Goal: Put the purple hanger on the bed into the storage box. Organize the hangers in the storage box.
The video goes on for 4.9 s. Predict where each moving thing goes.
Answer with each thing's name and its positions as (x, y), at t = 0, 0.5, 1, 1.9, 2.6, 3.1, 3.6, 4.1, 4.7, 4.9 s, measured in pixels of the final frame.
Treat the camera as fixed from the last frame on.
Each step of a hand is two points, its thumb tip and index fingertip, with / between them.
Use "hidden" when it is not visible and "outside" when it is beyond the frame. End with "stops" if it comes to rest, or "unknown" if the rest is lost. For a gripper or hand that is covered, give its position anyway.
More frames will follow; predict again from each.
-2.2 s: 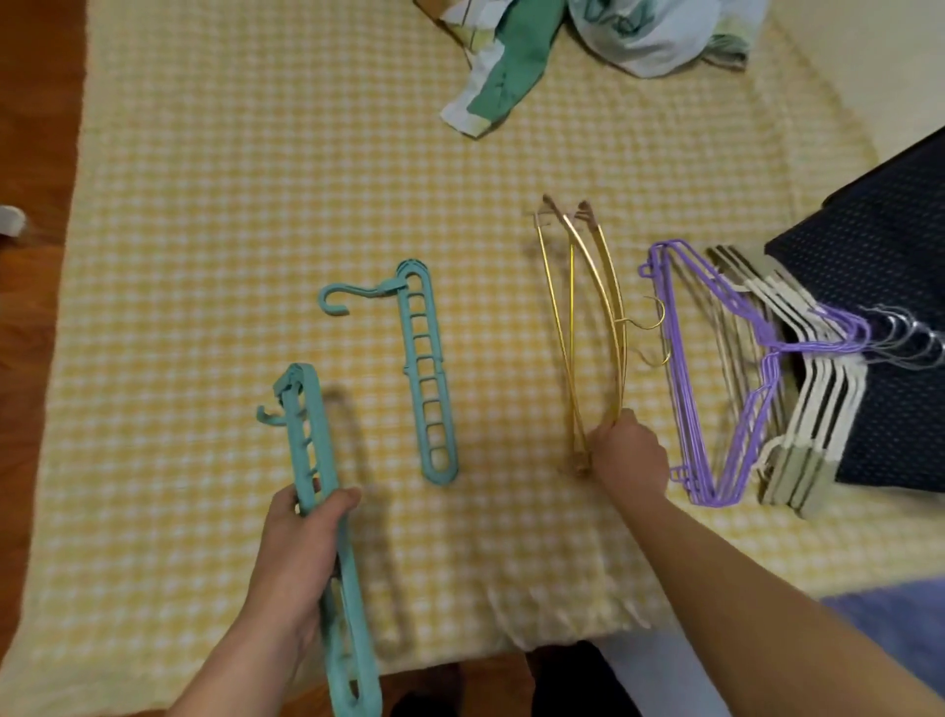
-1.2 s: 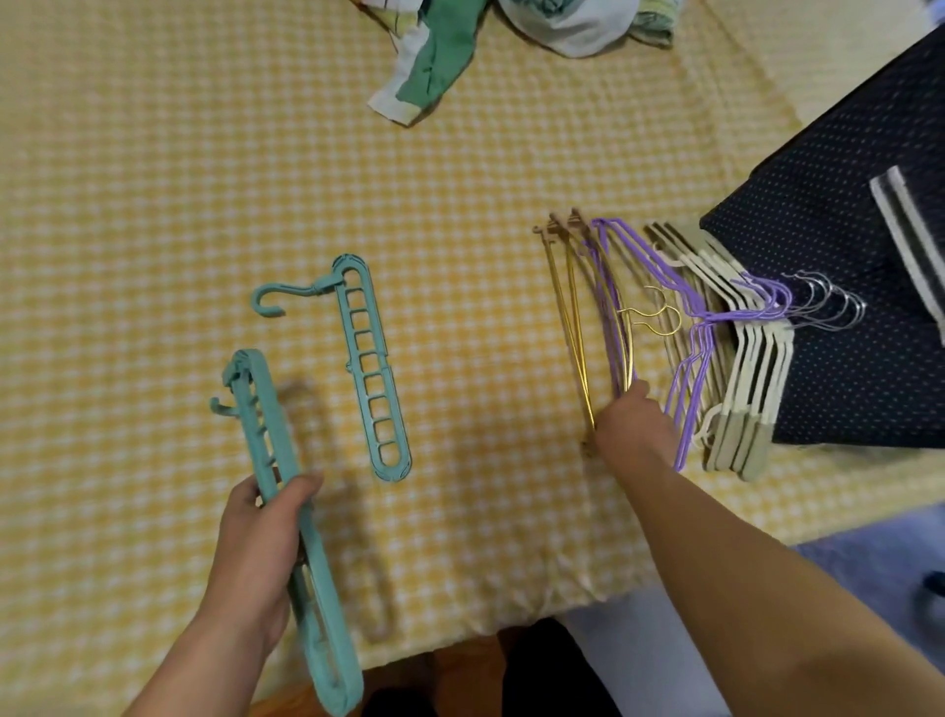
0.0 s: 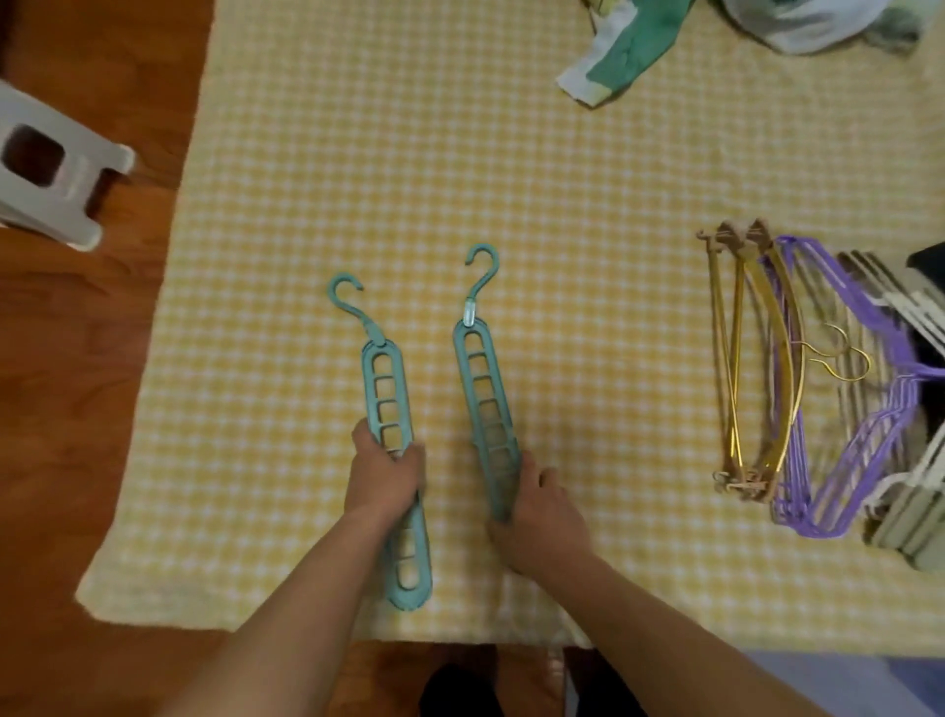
teal multi-slot hanger: (396, 466) (448, 440) (363, 331) (398, 343) stops
teal multi-slot hanger: (489, 421) (491, 412) (408, 328) (424, 336) stops
left hand: (417, 441)/(382, 426) (438, 460)/(429, 452) (358, 388)/(349, 379) outside outside outside outside outside unknown
right hand: (492, 507)/(529, 445) (460, 506)/(499, 441) (408, 413)/(409, 368) outside outside outside outside outside outside unknown

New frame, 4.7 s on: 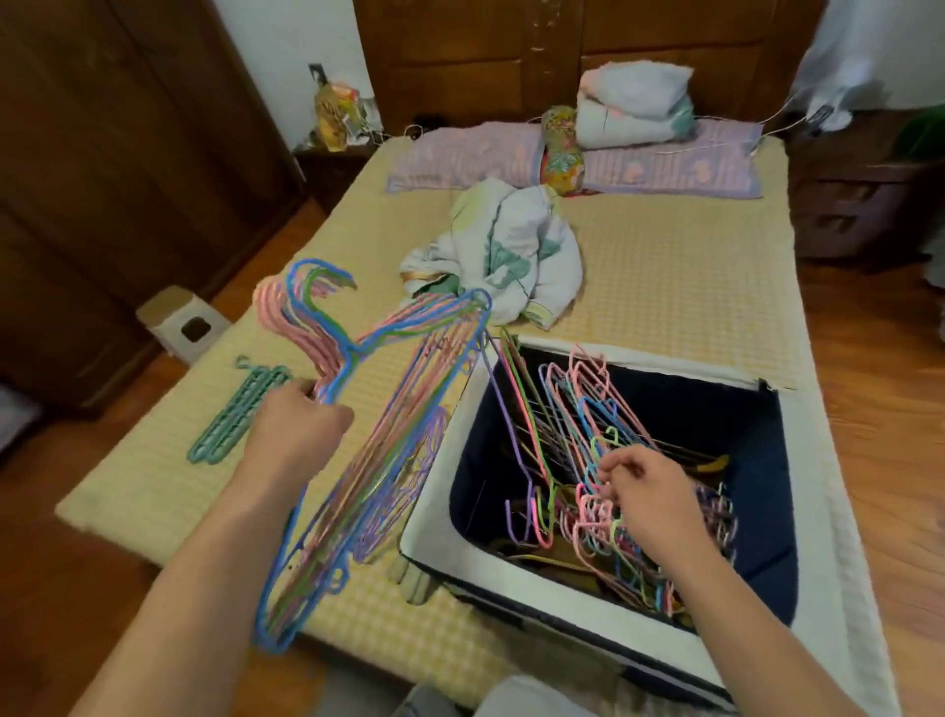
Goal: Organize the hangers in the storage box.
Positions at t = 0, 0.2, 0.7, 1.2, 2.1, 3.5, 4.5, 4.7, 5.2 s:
bunch of pink and blue hangers: (362, 444) (305, 421) (235, 430) (323, 444) (336, 434) (346, 448) stops
large bunch of mostly pink multicolored hangers: (613, 451) (613, 451) (613, 451) (613, 451) (613, 451) (606, 483) (605, 475) (602, 477) (604, 468)
left hand: (349, 415)/(337, 413) (277, 387)/(263, 389) (215, 436)/(202, 423) (329, 472)/(323, 457) (342, 458)/(337, 453) (477, 520)/(488, 510) (488, 505)/(499, 495) stops
right hand: (618, 469)/(595, 472) (565, 449)/(540, 452) (382, 422)/(356, 420) (359, 438)/(344, 440) (369, 443)/(353, 445) (639, 521)/(648, 527) (618, 533)/(634, 484) (623, 520)/(634, 476) (601, 485)/(627, 445)

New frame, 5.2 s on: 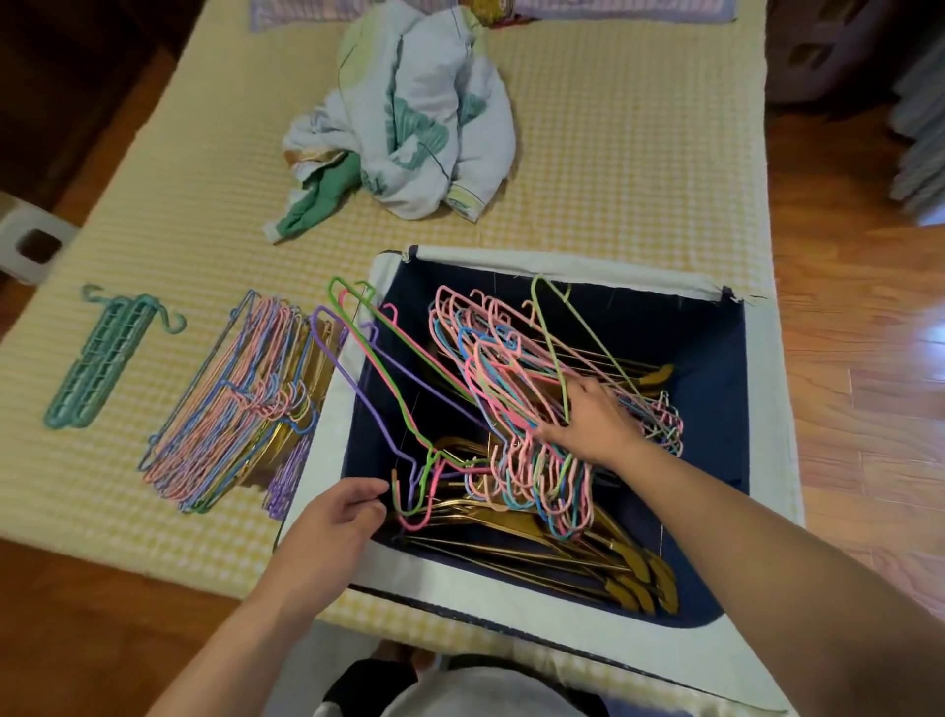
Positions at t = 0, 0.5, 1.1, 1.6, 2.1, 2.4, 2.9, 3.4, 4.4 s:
large bunch of mostly pink multicolored hangers: (539, 399) (544, 403) (533, 399) (550, 393) (604, 408) (623, 418) (612, 417) (635, 424) (671, 438)
purple, green and pink hanger trio: (396, 392) (396, 392) (396, 392) (408, 400) (482, 448) (515, 462) (490, 459) (510, 437) (504, 430)
left hand: (380, 499)/(394, 484) (375, 499)/(391, 487) (398, 463)/(364, 434) (416, 383)/(425, 381) (437, 385)/(471, 395) (483, 403)/(535, 396) (405, 316)/(465, 347) (445, 306)/(528, 323) (438, 312)/(483, 340)
right hand: (532, 427)/(564, 372) (497, 439)/(516, 387) (457, 407)/(471, 394) (476, 410)/(485, 392) (555, 431)/(558, 403) (573, 436)/(577, 390) (573, 437)/(580, 399) (596, 429)/(607, 404) (649, 461)/(661, 423)

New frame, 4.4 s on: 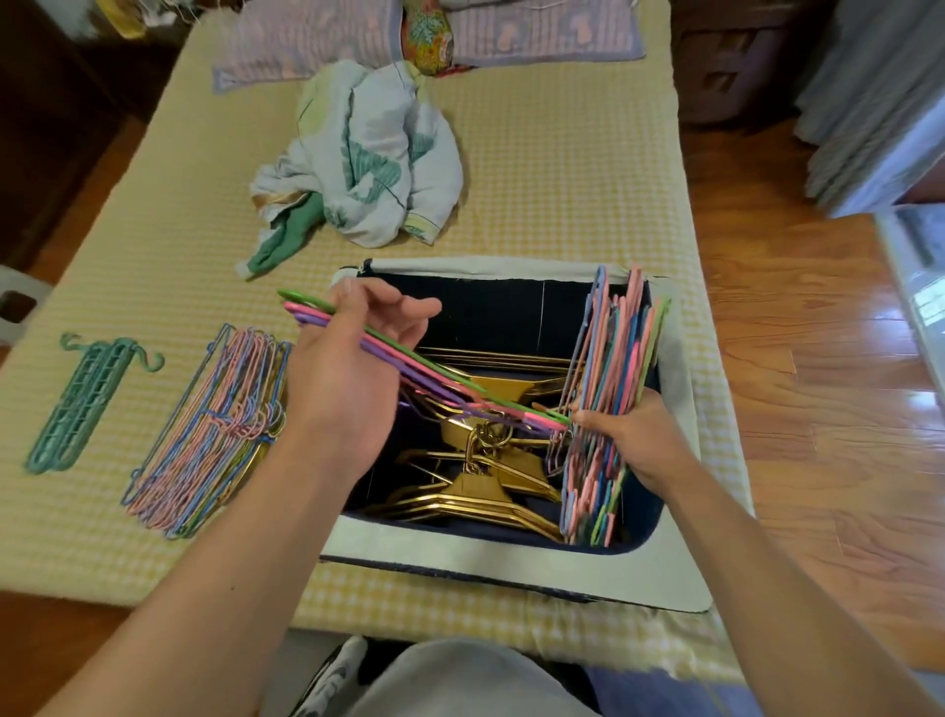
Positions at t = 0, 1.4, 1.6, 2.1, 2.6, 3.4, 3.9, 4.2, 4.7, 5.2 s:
large bunch of mostly pink multicolored hangers: (608, 407) (592, 384) (573, 358) (558, 299) (536, 211) outside hidden hidden outside outside
purple, green and pink hanger trio: (428, 377) (272, 450) (267, 435) (240, 411) (247, 423) outside hidden hidden hidden hidden
left hand: (362, 283)/(396, 299) (291, 335)/(331, 357) (289, 331)/(327, 345) (276, 316)/(312, 328) (281, 307)/(318, 314) unknown
right hand: (574, 415)/(583, 383) (555, 387)/(567, 360) (528, 358)/(557, 335) (538, 312)/(549, 291) (469, 214)/(527, 180) outside unknown

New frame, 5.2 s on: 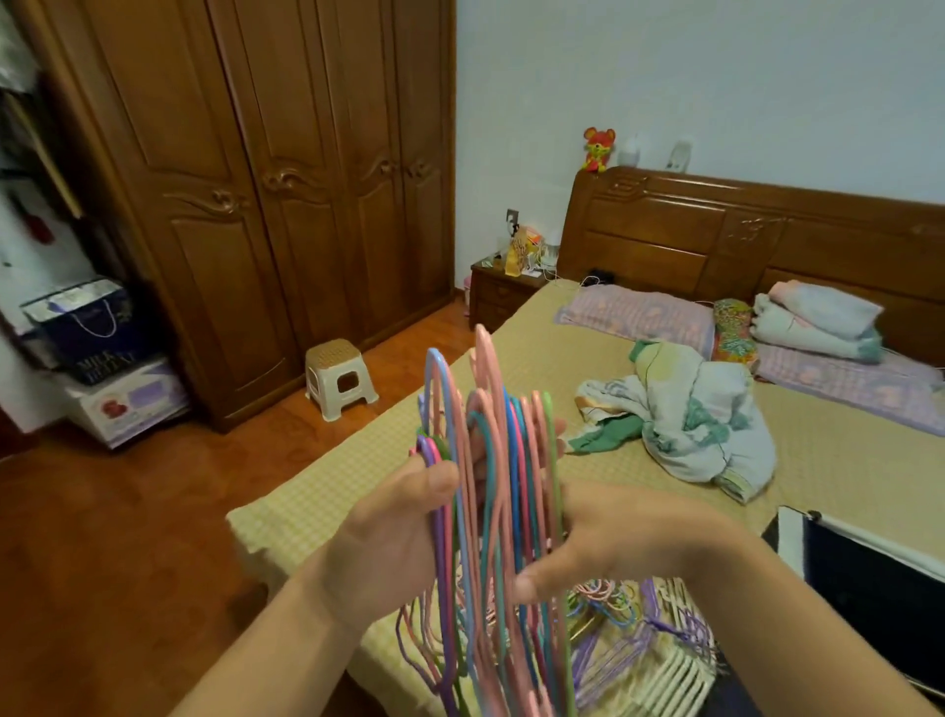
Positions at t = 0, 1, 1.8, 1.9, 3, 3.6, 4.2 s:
large bunch of mostly pink multicolored hangers: (499, 532) (497, 614) (491, 625) (482, 621) (534, 424) (483, 443) (432, 426)
purple, green and pink hanger trio: (436, 577) (442, 626) (438, 638) (429, 633) (502, 447) (449, 453) (404, 422)
left hand: (500, 466)/(570, 443) (509, 516)/(535, 500) (500, 535)/(540, 483) (489, 538)/(525, 483) (477, 278)/(526, 298) (479, 337)/(504, 353) (418, 430)/(430, 445)
right hand: (505, 591)/(476, 536) (490, 581)/(488, 542) (429, 424)/(422, 460) (433, 426)/(413, 466) (562, 454)/(514, 466) (485, 428)/(471, 433) (450, 399)/(431, 407)

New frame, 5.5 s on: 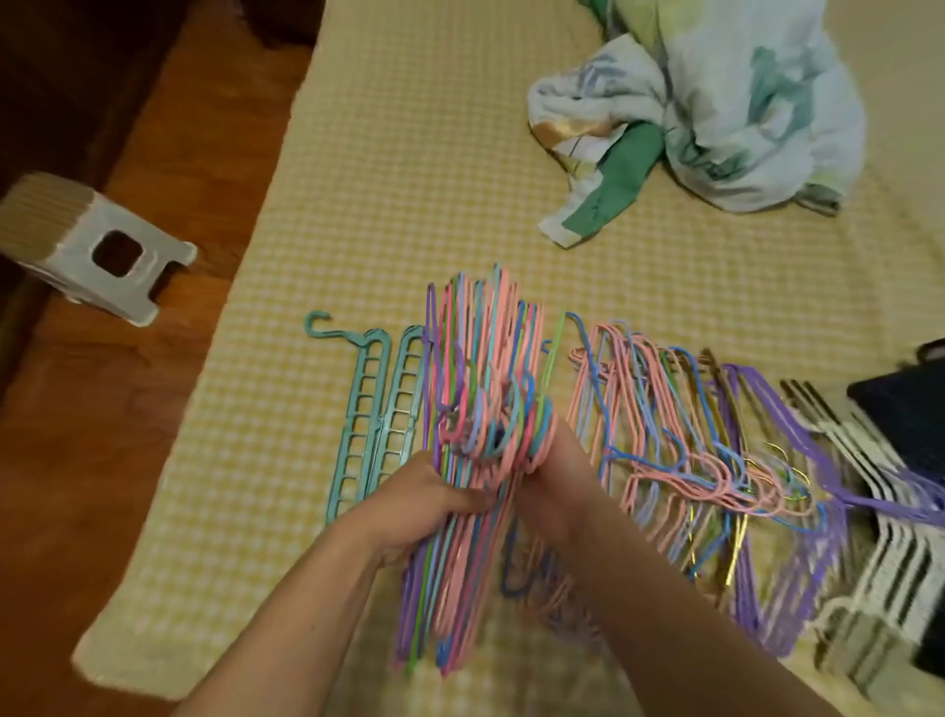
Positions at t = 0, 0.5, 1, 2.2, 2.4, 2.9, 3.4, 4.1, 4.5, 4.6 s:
large bunch of mostly pink multicolored hangers: (480, 451) (468, 451) (474, 443) (448, 447) (451, 447) (439, 428) (381, 371) stops
purple, green and pink hanger trio: (425, 473) (386, 470) hidden (339, 478) (341, 478) (347, 477) hidden hidden hidden hidden
left hand: (489, 509)/(500, 476) (438, 449)/(439, 435) (383, 433)/(330, 435) (299, 375)/(282, 374) (321, 418)/(304, 396) (446, 541)/(450, 519) (906, 708)/(911, 685) outside outside outside
right hand: (510, 397)/(470, 406) (446, 397)/(431, 405) (436, 393)/(445, 410) (394, 391)/(418, 402) (414, 394)/(440, 403) (464, 421)/(466, 441) outside outside outside outside

